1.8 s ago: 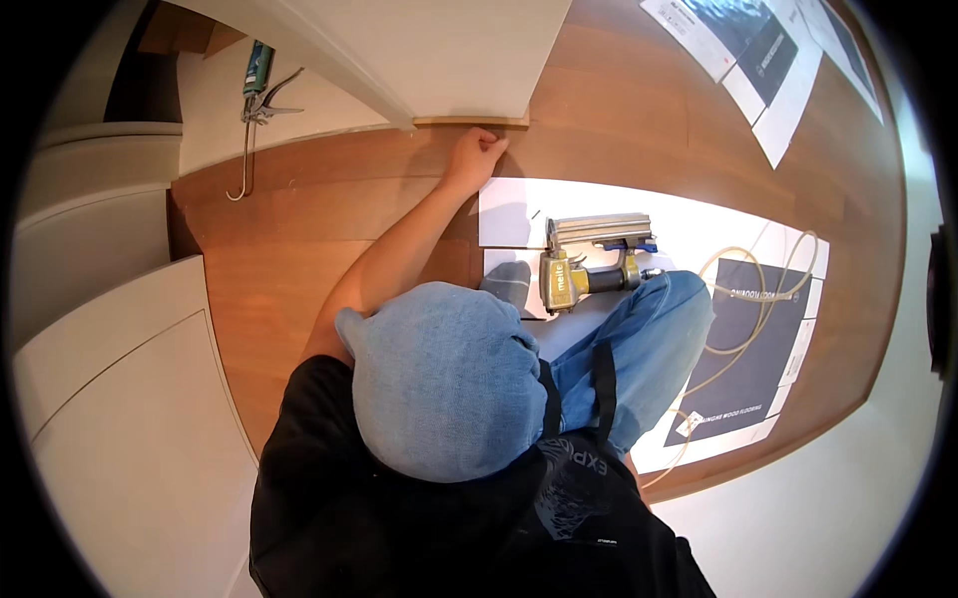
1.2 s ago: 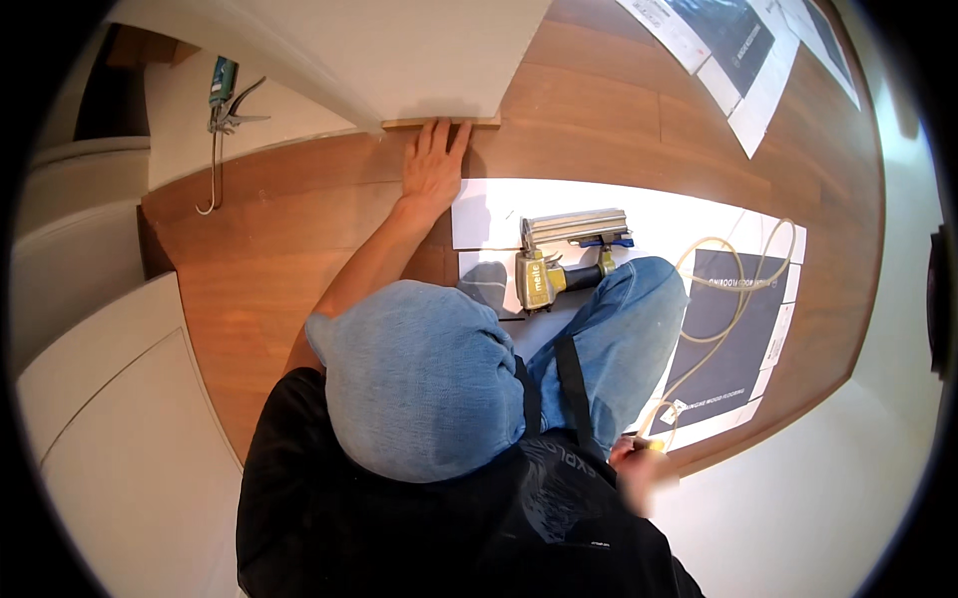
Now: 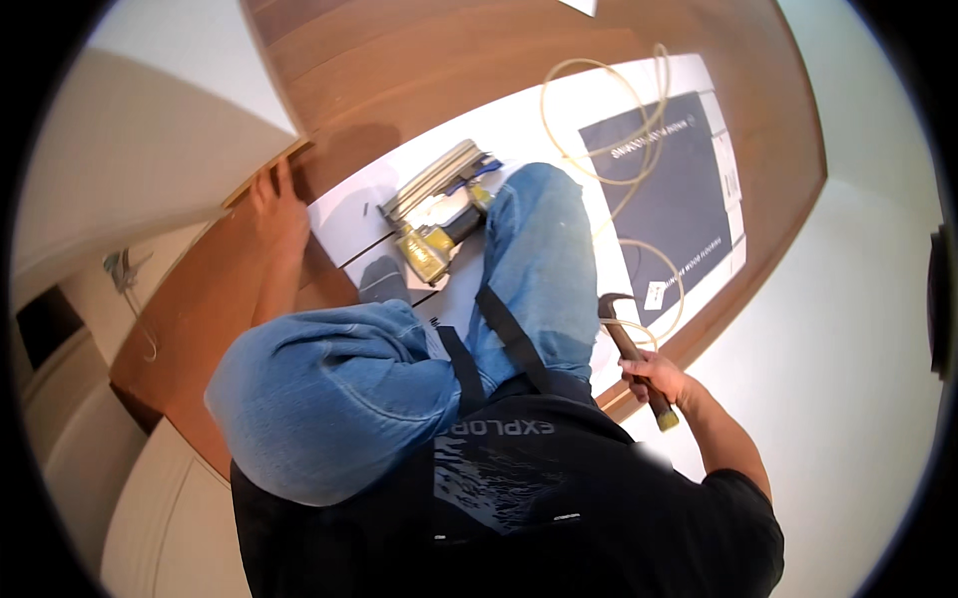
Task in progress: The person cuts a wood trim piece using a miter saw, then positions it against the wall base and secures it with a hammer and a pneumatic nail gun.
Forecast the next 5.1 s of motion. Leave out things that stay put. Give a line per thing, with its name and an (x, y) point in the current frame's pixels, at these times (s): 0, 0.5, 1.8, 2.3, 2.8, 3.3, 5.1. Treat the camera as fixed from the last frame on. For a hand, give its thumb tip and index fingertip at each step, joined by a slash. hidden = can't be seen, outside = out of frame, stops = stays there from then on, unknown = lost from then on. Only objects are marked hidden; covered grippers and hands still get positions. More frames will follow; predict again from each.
claw hammer with wooden handle: (633, 357) (648, 380) (276, 204) (265, 184) (263, 174) (399, 147) (384, 148)
left hand: (288, 196)/(283, 155) (289, 197)/(282, 156) (290, 205)/(286, 162) (290, 221)/(288, 175) stops
right hand: (627, 365)/(625, 366) (643, 388)/(643, 391) (238, 241)/(279, 217) (230, 212)/(249, 204) (227, 206)/(256, 195) (379, 177)/(378, 173) (360, 176)/(357, 170)

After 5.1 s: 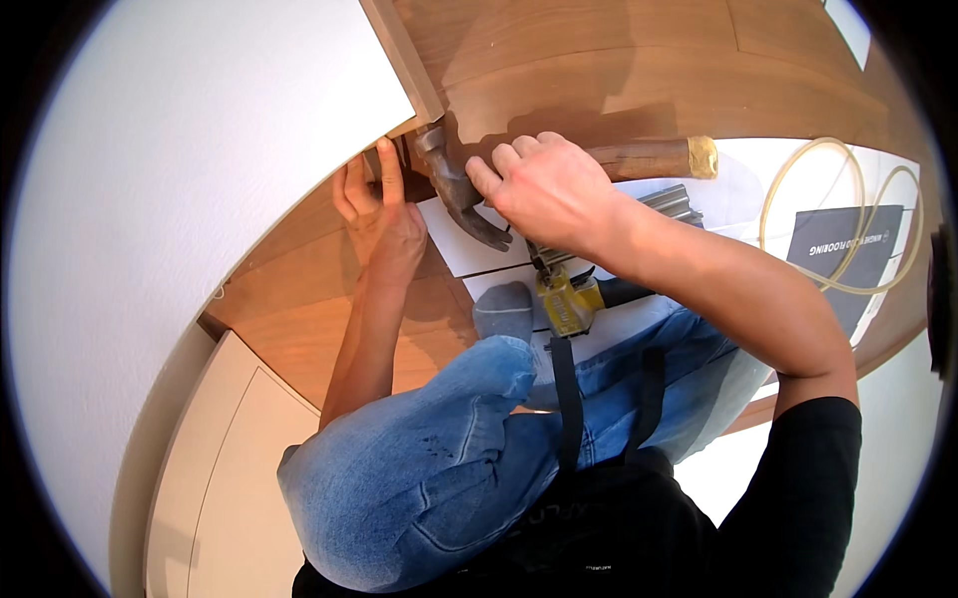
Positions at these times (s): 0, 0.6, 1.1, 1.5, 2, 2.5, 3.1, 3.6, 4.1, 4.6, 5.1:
claw hammer with wooden handle: (554, 167) (581, 168) (712, 116) (715, 107) stops
yellow and silver pneumatic nail gun: (596, 277) (596, 277) (596, 277) (595, 280) (543, 266) (492, 203) (493, 201) (502, 198) (523, 213) (538, 198) (523, 177)
left hand: (390, 200)/(388, 138) (391, 203)/(385, 138) (391, 195)/(392, 129) (395, 190)/(394, 129) (398, 179)/(394, 119) (407, 173)/(400, 116) (408, 174)/(400, 118) (410, 175)/(402, 118) (406, 175)/(399, 119) (395, 185)/(389, 119) (393, 191)/(387, 129)
right hand: (506, 182)/(503, 170) (537, 184)/(532, 165) (678, 91)/(682, 60) (632, 301)/(604, 258) (587, 266)/(538, 231) (538, 210)/(506, 178) (539, 208)/(507, 176) (544, 202)/(513, 173) (568, 219)/(518, 175) (552, 207)/(514, 171) (534, 200)/(497, 166)

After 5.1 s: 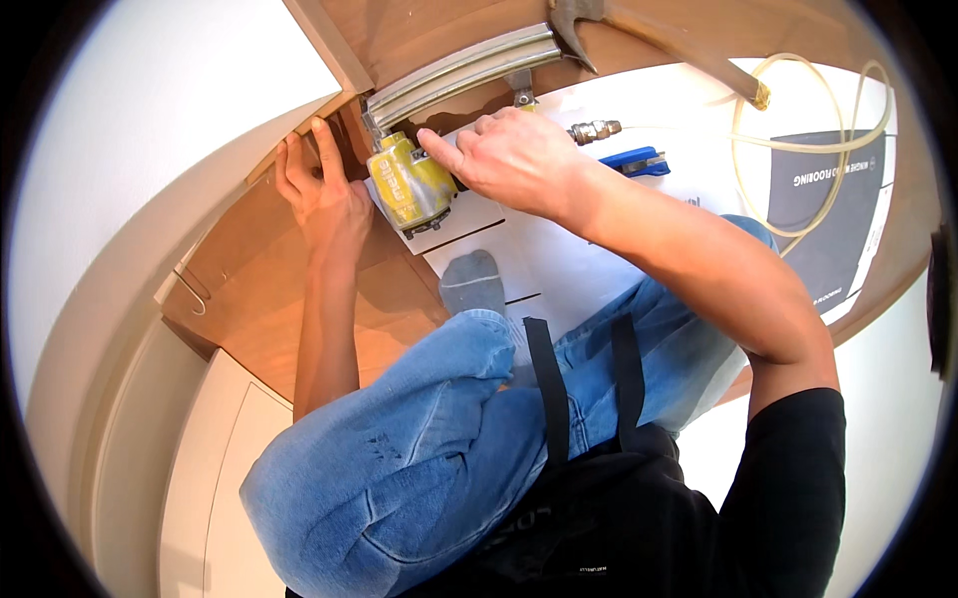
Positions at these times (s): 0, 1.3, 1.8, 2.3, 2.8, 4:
yellow and silver pneumatic nail gun: (452, 135) (556, 216) stops
left hand: (341, 180)/(322, 117) (347, 170)/(329, 113) (325, 157)/(318, 139) (296, 133)/(318, 133) (365, 151)/(373, 144) (281, 192)/(255, 166)
right hand: (476, 160)/(431, 133) (597, 228)/(547, 205) (589, 233)/(547, 189) (588, 233)/(547, 187) (592, 235)/(551, 186) (574, 255)/(537, 206)

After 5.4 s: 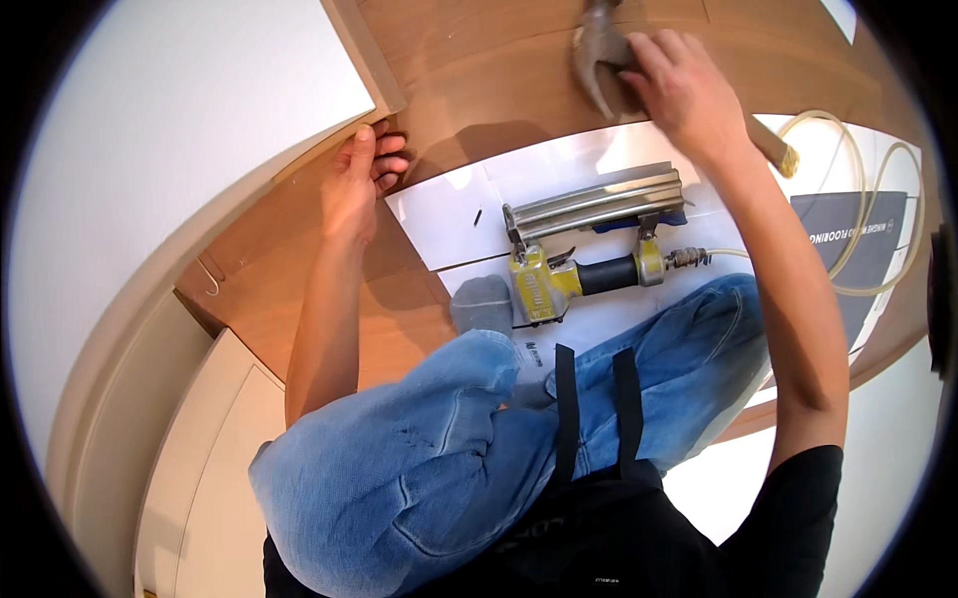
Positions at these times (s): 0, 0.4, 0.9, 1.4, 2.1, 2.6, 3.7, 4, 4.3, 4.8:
claw hammer with wooden handle: (674, 85) (538, 148) (520, 148) (512, 157) (508, 151) (514, 147) (559, 160) (654, 116) (672, 83) (669, 85)
left hand: (362, 127)/(385, 131) (352, 128)/(382, 131) (351, 130)/(377, 138) (354, 125)/(379, 146) (353, 125)/(375, 152) (356, 125)/(375, 154) (359, 123)/(383, 153) (374, 162)/(383, 171) (334, 196)/(313, 176) (320, 185)/(297, 154)
right hand: (631, 81)/(631, 49) (484, 172)/(484, 161) (471, 171)/(470, 161) (468, 175)/(463, 160) (470, 173)/(462, 159) (475, 170)/(466, 152) (522, 173)/(498, 148) (607, 103)/(604, 62) (633, 68)/(634, 32) (741, 229)/(753, 198)

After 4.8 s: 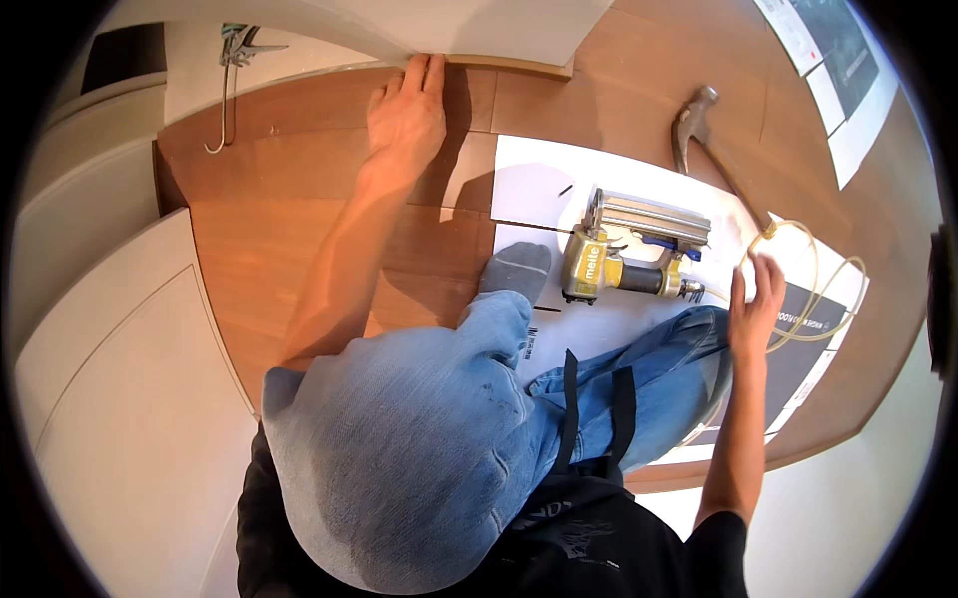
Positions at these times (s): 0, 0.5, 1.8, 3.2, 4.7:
left hand: (430, 96)/(435, 57) (420, 105)/(431, 73) (380, 141)/(367, 112) (428, 85)/(429, 65) (422, 69)/(424, 61)
right hand: (740, 269)/(752, 250) (726, 298)/(731, 288) (476, 205)/(432, 173) (465, 85)/(459, 56) (521, 126)/(522, 89)

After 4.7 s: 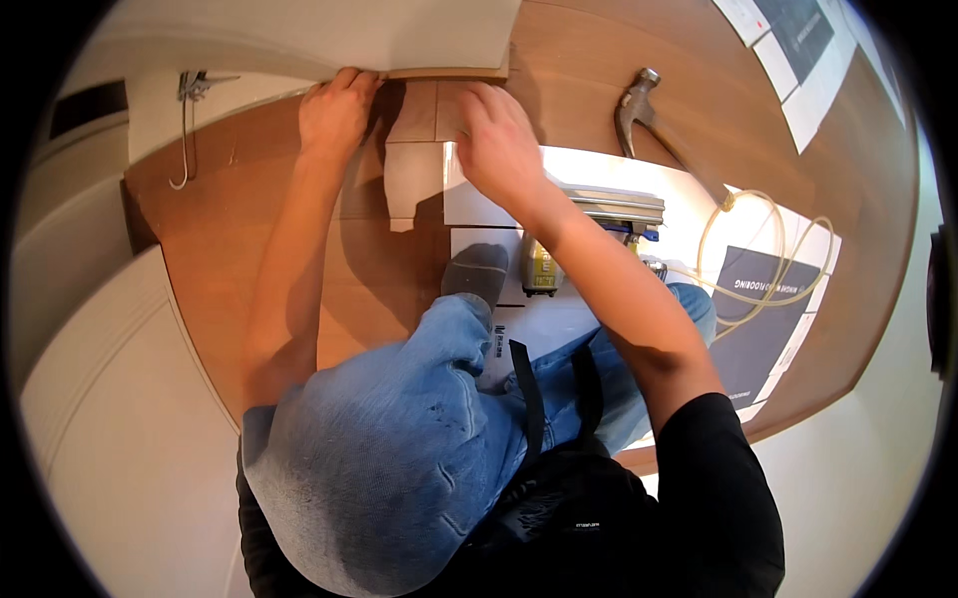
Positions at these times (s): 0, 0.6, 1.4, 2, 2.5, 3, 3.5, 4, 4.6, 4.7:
left hand: (370, 85)/(371, 77) (382, 119)/(393, 78) (376, 116)/(358, 102) (391, 127)/(392, 90) (355, 113)/(347, 109) (380, 83)/(341, 59) (388, 77)/(348, 47) (393, 74)/(359, 53) (390, 67)/(366, 50) (382, 69)/(362, 57)
right hand: (467, 131)/(465, 95) (568, 163)/(576, 141) (573, 172)/(575, 152) (574, 163)/(576, 148) (569, 136)/(577, 125) (491, 90)/(522, 63) (482, 75)/(517, 57) (482, 69)/(515, 54) (651, 131)/(682, 98) (703, 200)/(730, 175)

